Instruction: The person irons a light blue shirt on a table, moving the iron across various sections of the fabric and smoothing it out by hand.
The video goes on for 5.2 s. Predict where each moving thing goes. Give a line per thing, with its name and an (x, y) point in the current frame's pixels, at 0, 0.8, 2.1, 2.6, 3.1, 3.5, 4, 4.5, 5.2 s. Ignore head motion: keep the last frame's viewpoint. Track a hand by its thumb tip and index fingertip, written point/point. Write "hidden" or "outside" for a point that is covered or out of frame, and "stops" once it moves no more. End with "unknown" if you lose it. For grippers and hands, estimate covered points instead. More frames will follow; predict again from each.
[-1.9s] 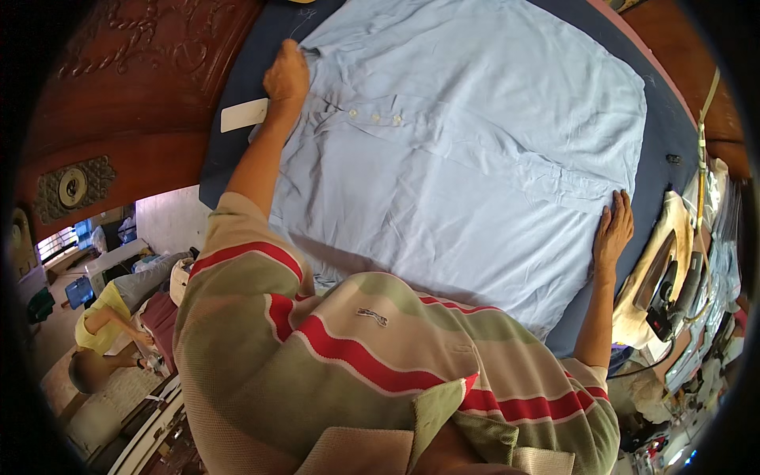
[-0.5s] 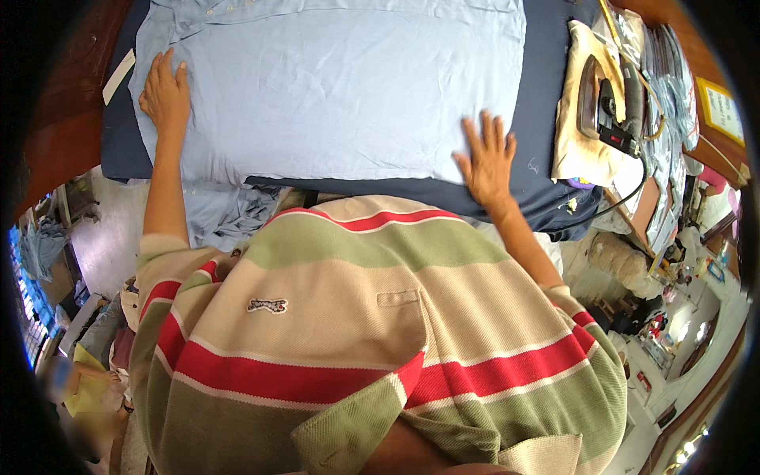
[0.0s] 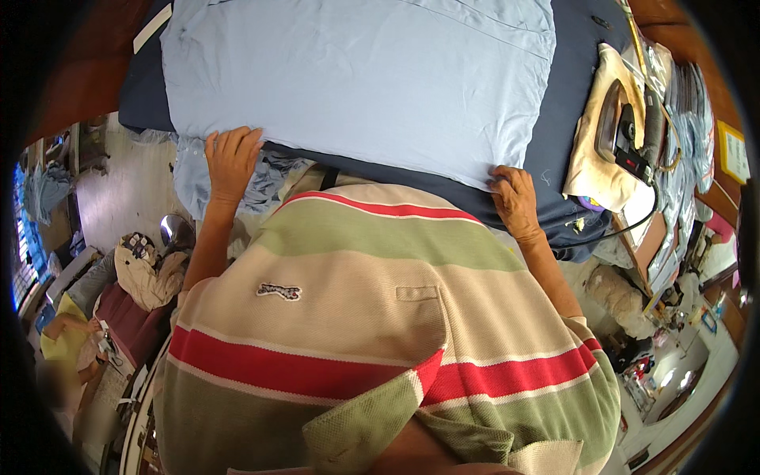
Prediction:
light blue shirt: (356, 74) (362, 52) (334, 18) (269, 60) (248, 73) (250, 78) (269, 93) (281, 74) (267, 54)
steam iron: (629, 131) (629, 131) (478, 88) (201, 38) (171, 71) (170, 85) (191, 97) (215, 53) (196, 39)
left hand: (259, 144)/(256, 129) (228, 63)/(223, 57) outside (177, 79)/(171, 84) (175, 106)/(178, 113) (172, 107)/(178, 111) (167, 109)/(176, 118) (164, 65)/(159, 72) (169, 49)/(167, 52)
right hand: (493, 190)/(492, 183) (525, 88)/(530, 79) (476, 61)/(483, 30) (176, 28)/(209, 1) (147, 68)/(168, 37) (150, 86)/(164, 56) (165, 97)/(186, 62) (192, 31)/(227, 4) (178, 26)/outside

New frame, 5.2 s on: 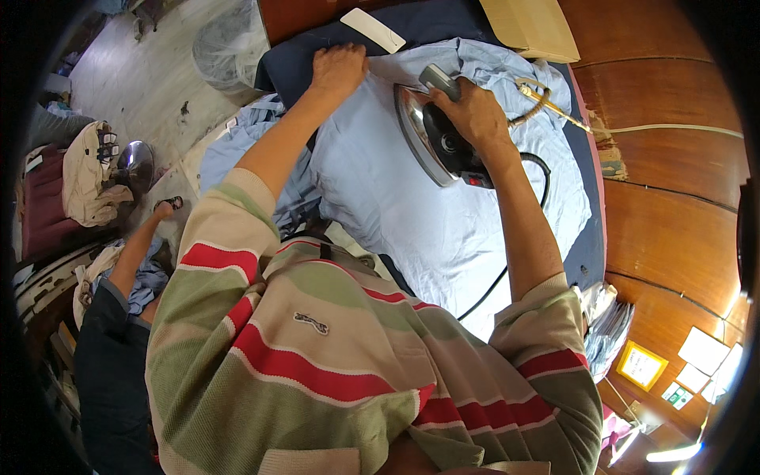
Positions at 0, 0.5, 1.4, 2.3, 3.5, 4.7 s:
light blue shirt: (445, 196) (436, 188) (437, 173) (448, 212) stops
steam iron: (437, 133) (411, 105) (409, 89) (435, 176) (525, 296) (541, 319)
left hand: (364, 60)/(355, 57) (354, 52)/(347, 50) (328, 98)/(320, 97) (338, 80)/(335, 66) (359, 101)/(363, 73) (439, 349)/(461, 343)
right hand: (429, 90)/(454, 94) (390, 66)/(417, 63) (372, 43)/(395, 41) (389, 158)/(412, 145) (508, 232)/(518, 228) (536, 284)/(542, 280)

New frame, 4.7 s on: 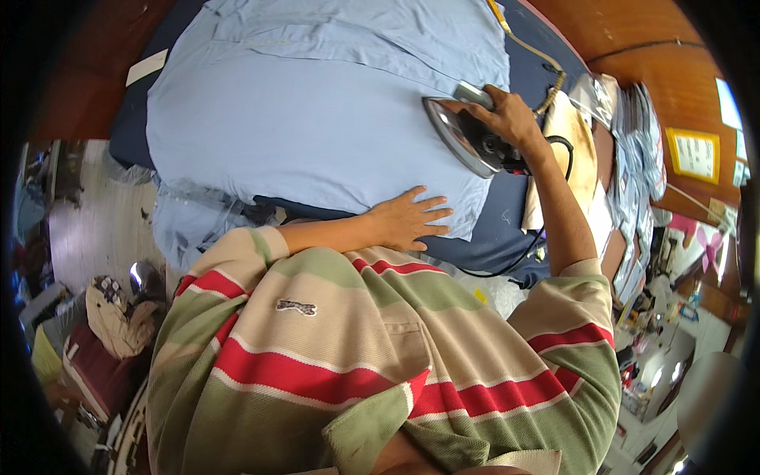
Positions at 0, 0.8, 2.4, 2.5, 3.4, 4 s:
light blue shirt: (332, 107) (332, 107) (363, 92) (357, 94) (341, 79) (341, 79)
steam iron: (473, 133) (396, 105) (573, 119) (573, 119) (578, 156) (533, 138)
right hand: (469, 105)/(482, 98) (384, 67)/(410, 60) (550, 45)/(557, 42) (531, 67)/(543, 66) (564, 166)/(576, 162) (536, 118)/(546, 93)

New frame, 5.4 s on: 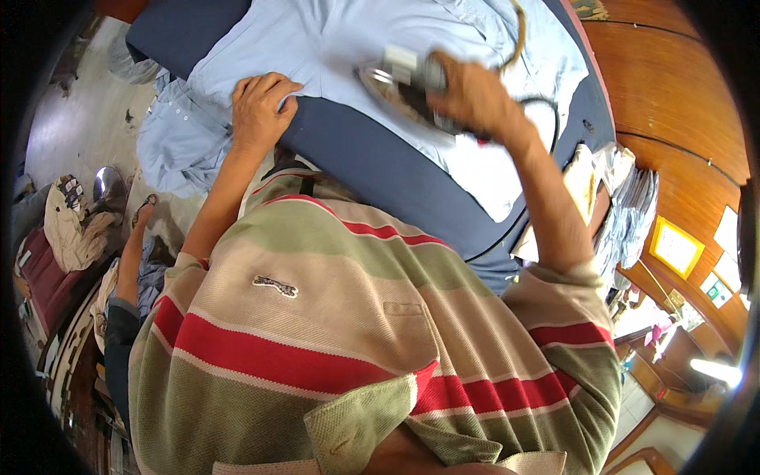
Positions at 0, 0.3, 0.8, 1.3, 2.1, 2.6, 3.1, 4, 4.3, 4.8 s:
light blue shirt: (380, 42) (380, 42) (380, 42) (380, 42) (380, 42) (380, 42) (380, 42) (380, 42) (427, 43) (434, 43)
steam iron: (413, 93) (476, 115) (463, 143) (488, 137) (531, 203) (550, 175) (436, 127) (515, 209) (545, 227) (583, 223)
left hand: (292, 96)/(298, 85) (384, 94)/(387, 62) (372, 83)/(378, 51) (439, 83)/(461, 44) (645, 357)/(588, 408) (418, 174)/(446, 156) (343, 70)/(345, 37) (309, 5)/outside (246, 20)/(222, 23) (215, 43)/(204, 40)
right hand: (432, 91)/(434, 64) (485, 97)/(498, 77) (461, 133)/(470, 109) (463, 117)/(475, 97) (540, 187)/(549, 190) (564, 160)/(569, 163) (430, 125)/(443, 99) (530, 193)/(540, 182) (566, 222)/(573, 212) (532, 190)/(552, 184)

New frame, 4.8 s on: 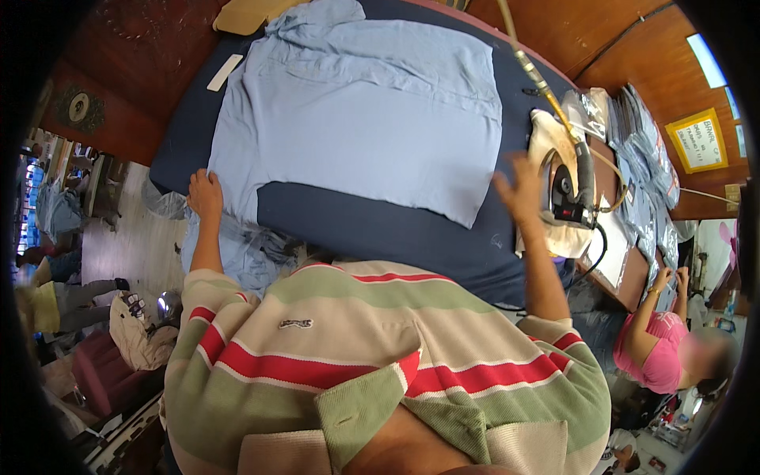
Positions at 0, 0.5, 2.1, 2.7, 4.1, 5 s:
light blue shirt: (362, 113) (351, 122) (351, 133) (341, 116) (322, 104) (343, 114)
left hand: (209, 175)/(202, 175) (193, 173)/(189, 177) (296, 37)/(308, 25) (281, 25)/(283, 14) (247, 45)/(239, 43) (291, 64)/(289, 50)
right hand: (497, 178)/(512, 160) (471, 234)/(471, 227) (490, 68)/(498, 68) (496, 67)/(512, 66) (356, 25)/(361, 24) (380, 63)/(388, 48)

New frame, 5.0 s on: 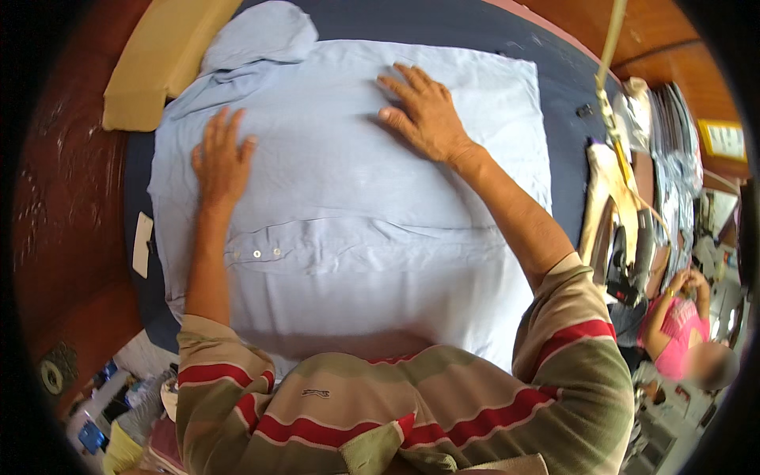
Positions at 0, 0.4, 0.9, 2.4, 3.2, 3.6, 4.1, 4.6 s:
light blue shirt: (356, 214) (382, 206) (374, 209) (367, 216) (353, 214) (339, 220) (333, 229) (294, 238)
steam iron: (629, 261) (629, 261) (629, 261) (629, 261) (616, 237) (623, 238) (539, 198) (205, 183)
flat cardboard box: (160, 59) (160, 59) (160, 59) (160, 59) (160, 59) (160, 59) (160, 59) (160, 39)
left hand: (243, 135)/(230, 112) (307, 71)/(311, 45) (292, 47)/(296, 34) (235, 151)/(226, 120) (172, 168)/(162, 162) (162, 161)/(155, 150) (192, 108)/(176, 104) (183, 78)/(165, 68)
right hand: (389, 109)/(393, 75) (518, 75)/(524, 59) (530, 69)/(533, 58) (517, 174)/(525, 147) (625, 192)/(650, 180) (634, 206)/(637, 206) (531, 164)/(553, 129) (208, 148)/(238, 109)

